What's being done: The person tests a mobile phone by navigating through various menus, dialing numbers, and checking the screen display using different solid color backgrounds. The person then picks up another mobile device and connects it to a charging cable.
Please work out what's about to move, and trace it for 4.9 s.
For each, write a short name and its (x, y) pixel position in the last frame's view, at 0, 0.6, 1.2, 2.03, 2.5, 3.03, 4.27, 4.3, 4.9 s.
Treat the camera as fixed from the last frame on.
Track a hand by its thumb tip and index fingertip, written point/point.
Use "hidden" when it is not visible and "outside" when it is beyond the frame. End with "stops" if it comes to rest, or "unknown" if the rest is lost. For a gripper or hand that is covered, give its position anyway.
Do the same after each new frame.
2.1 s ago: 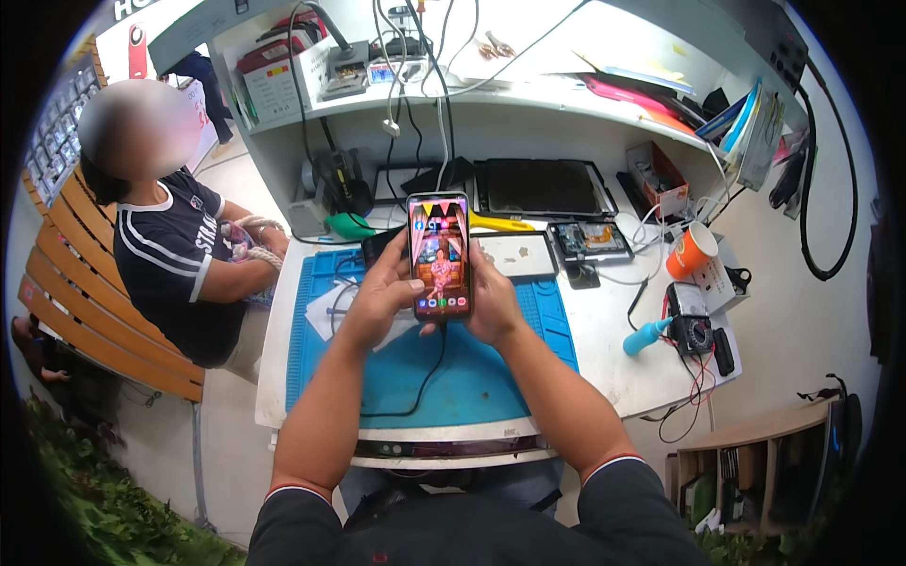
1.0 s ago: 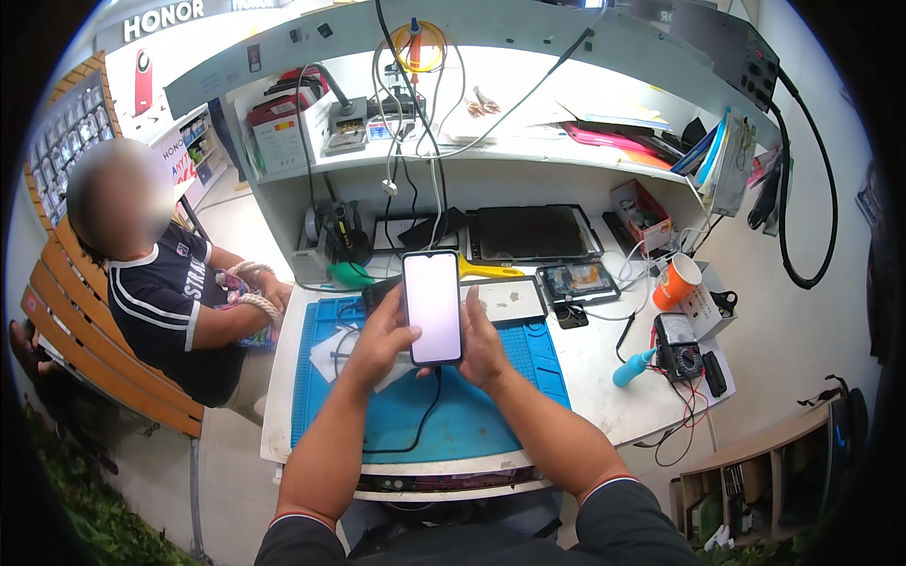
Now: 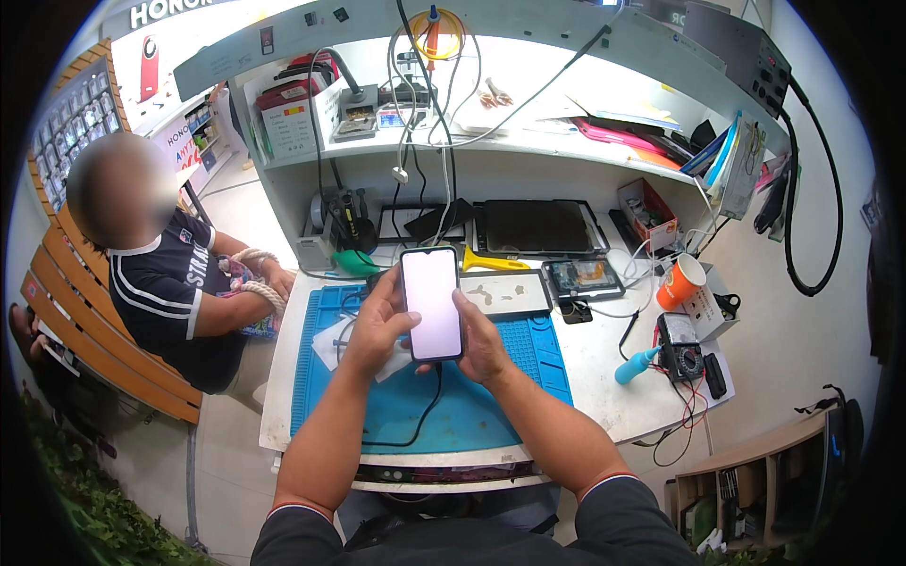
left hand: (416, 318)/(411, 263) (416, 327)/(408, 260) (411, 311)/(414, 269) (422, 347)/(420, 267) (413, 320)/(417, 270) (412, 318)/(413, 266) (427, 320)/(418, 272) (427, 319)/(418, 272) (420, 326)/(415, 270)
right hand: (459, 291)/(419, 293) (456, 298)/(417, 294) (466, 283)/(422, 282) (467, 284)/(428, 280) (471, 280)/(427, 279) (460, 289)/(421, 288) (441, 302)/(425, 304) (439, 304)/(425, 305) (438, 317)/(422, 303)

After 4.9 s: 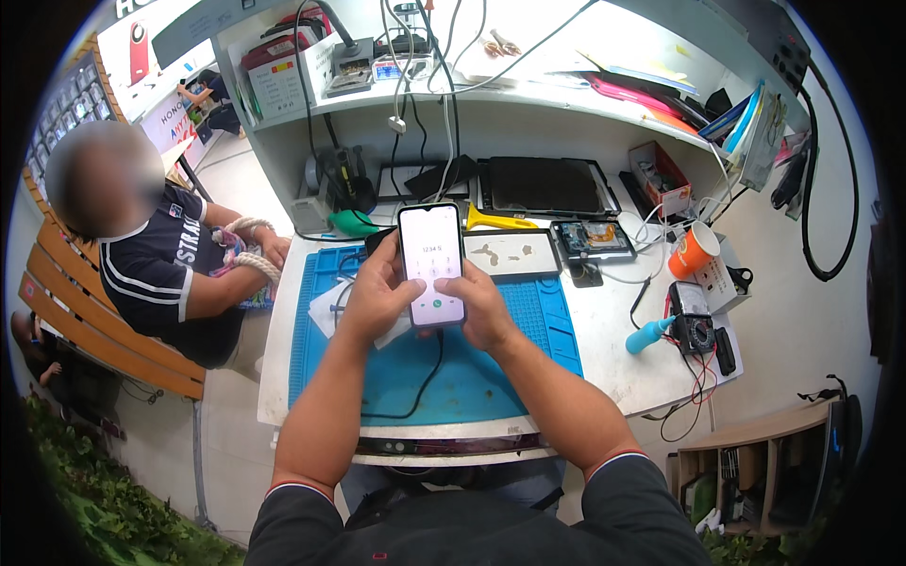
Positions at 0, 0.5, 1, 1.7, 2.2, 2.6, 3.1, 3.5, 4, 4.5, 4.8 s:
smartphone with lit screen: (432, 266) (431, 264) (431, 263) (442, 253) (436, 256) (444, 280) stops
left hand: (422, 288)/(416, 229) (424, 295)/(416, 226) (420, 289)/(417, 225) (446, 316)/(427, 228) (420, 282)/(403, 211) (440, 280)/(416, 217) (418, 258)/(401, 205) (451, 270)/(441, 217) (454, 282)/(453, 235) (419, 306)/(407, 253) (424, 301)/(405, 239)
right hand: (441, 279)/(424, 264) (439, 289)/(422, 261) (460, 251)/(420, 251) (491, 232)/(435, 228) (487, 232)/(423, 240) (489, 236)/(430, 239) (499, 230)/(418, 248) (492, 230)/(423, 241) (494, 230)/(425, 234) (500, 230)/(421, 241) (504, 232)/(420, 243)

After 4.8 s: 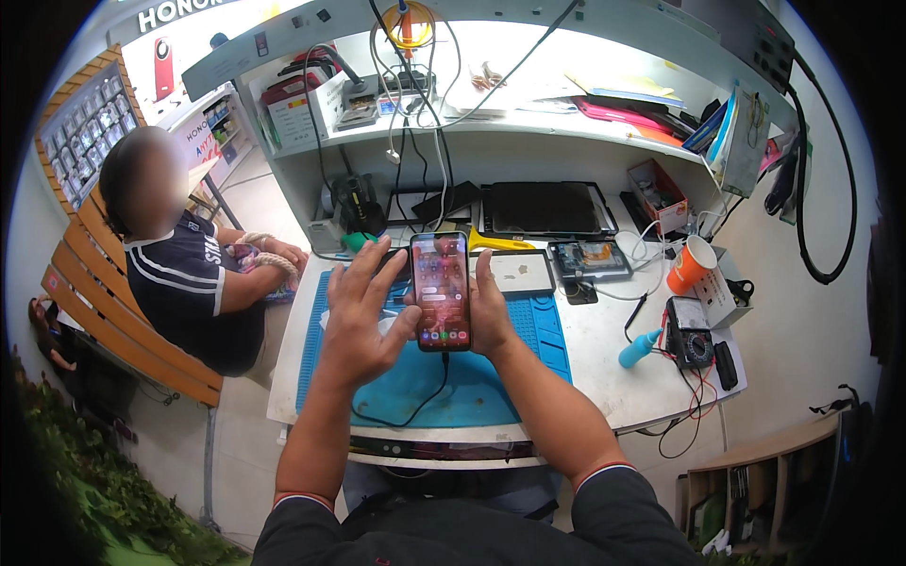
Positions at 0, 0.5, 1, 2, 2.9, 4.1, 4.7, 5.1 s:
left hand: (416, 310)/(400, 256) (424, 323)/(418, 278) (399, 312)/(407, 287) (419, 330)/(425, 299) (438, 330)/(446, 302) (445, 362)/(456, 342) (416, 338)/(412, 301) (426, 351)/(441, 334)

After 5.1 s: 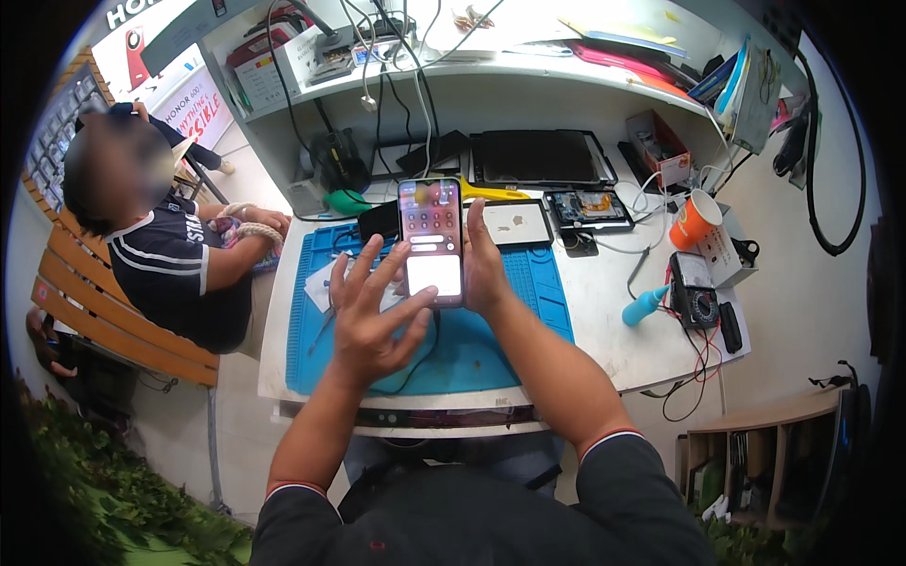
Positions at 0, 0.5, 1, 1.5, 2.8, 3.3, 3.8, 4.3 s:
left hand: (417, 313)/(433, 294) (418, 308)/(429, 291) (406, 233)/(397, 192) (411, 254)/(402, 207) (415, 270)/(401, 205) (443, 299)/(422, 213) (447, 299)/(421, 213) (429, 273)/(420, 215)

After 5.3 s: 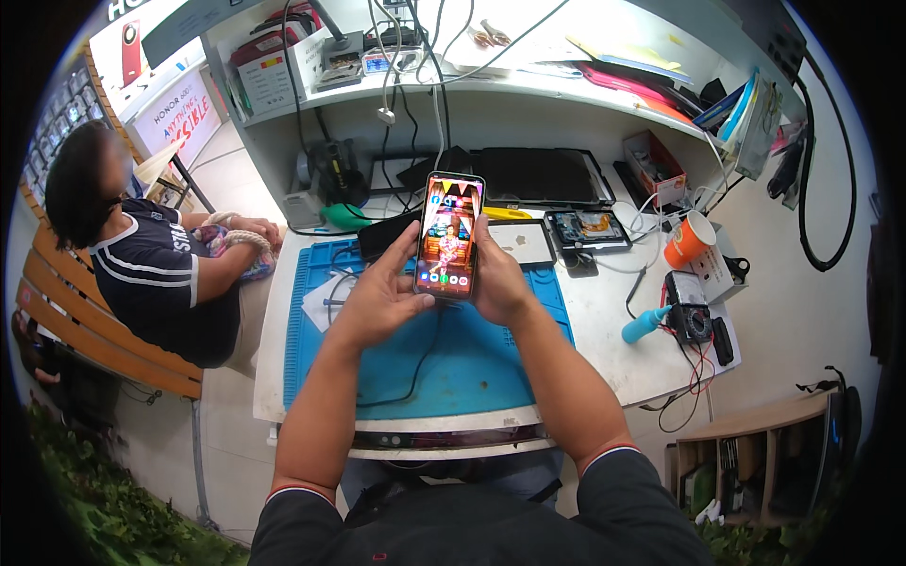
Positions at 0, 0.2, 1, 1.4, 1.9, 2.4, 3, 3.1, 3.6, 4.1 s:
smartphone with lit screen: (450, 236) (452, 235) (442, 250) (438, 255) (426, 271) (432, 257) stops
left hand: (434, 302)/(416, 226) (429, 301)/(416, 226) (443, 295)/(426, 237) (416, 264)/(418, 233) (399, 249)/(413, 227) (416, 292)/(409, 226) stops
right hand: (486, 212)/(438, 217) (463, 240)/(431, 226) (481, 217)/(422, 228) (471, 216)/(425, 229) (444, 241)/(420, 240) (463, 294)/(438, 226) stops

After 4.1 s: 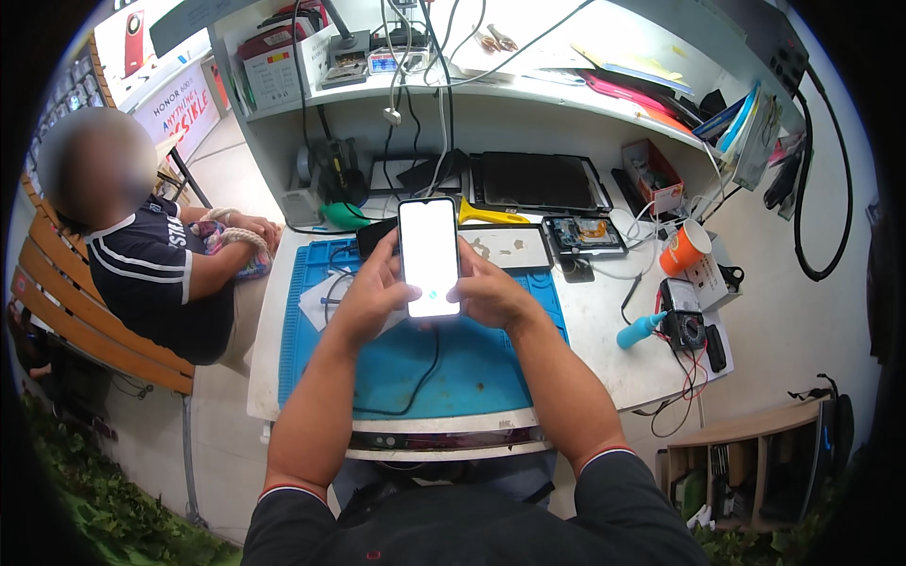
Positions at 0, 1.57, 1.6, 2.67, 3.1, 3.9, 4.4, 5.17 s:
smartphone with lit screen: (430, 259) (432, 255) (432, 255) (443, 243) (447, 236) (462, 232) (467, 232) (452, 245)
left hand: (417, 291)/(408, 228) (417, 283)/(414, 232) (416, 283)/(413, 232) (414, 272)/(403, 228) (428, 281)/(420, 236) (453, 314)/(431, 229) (456, 317)/(434, 231) (439, 282)/(408, 224)
right hand: (458, 297)/(431, 227) (443, 283)/(434, 230) (443, 283)/(435, 229) (492, 211)/(433, 215) (486, 219)/(445, 214) (501, 216)/(448, 215) (512, 211)/(444, 217) (503, 222)/(432, 223)

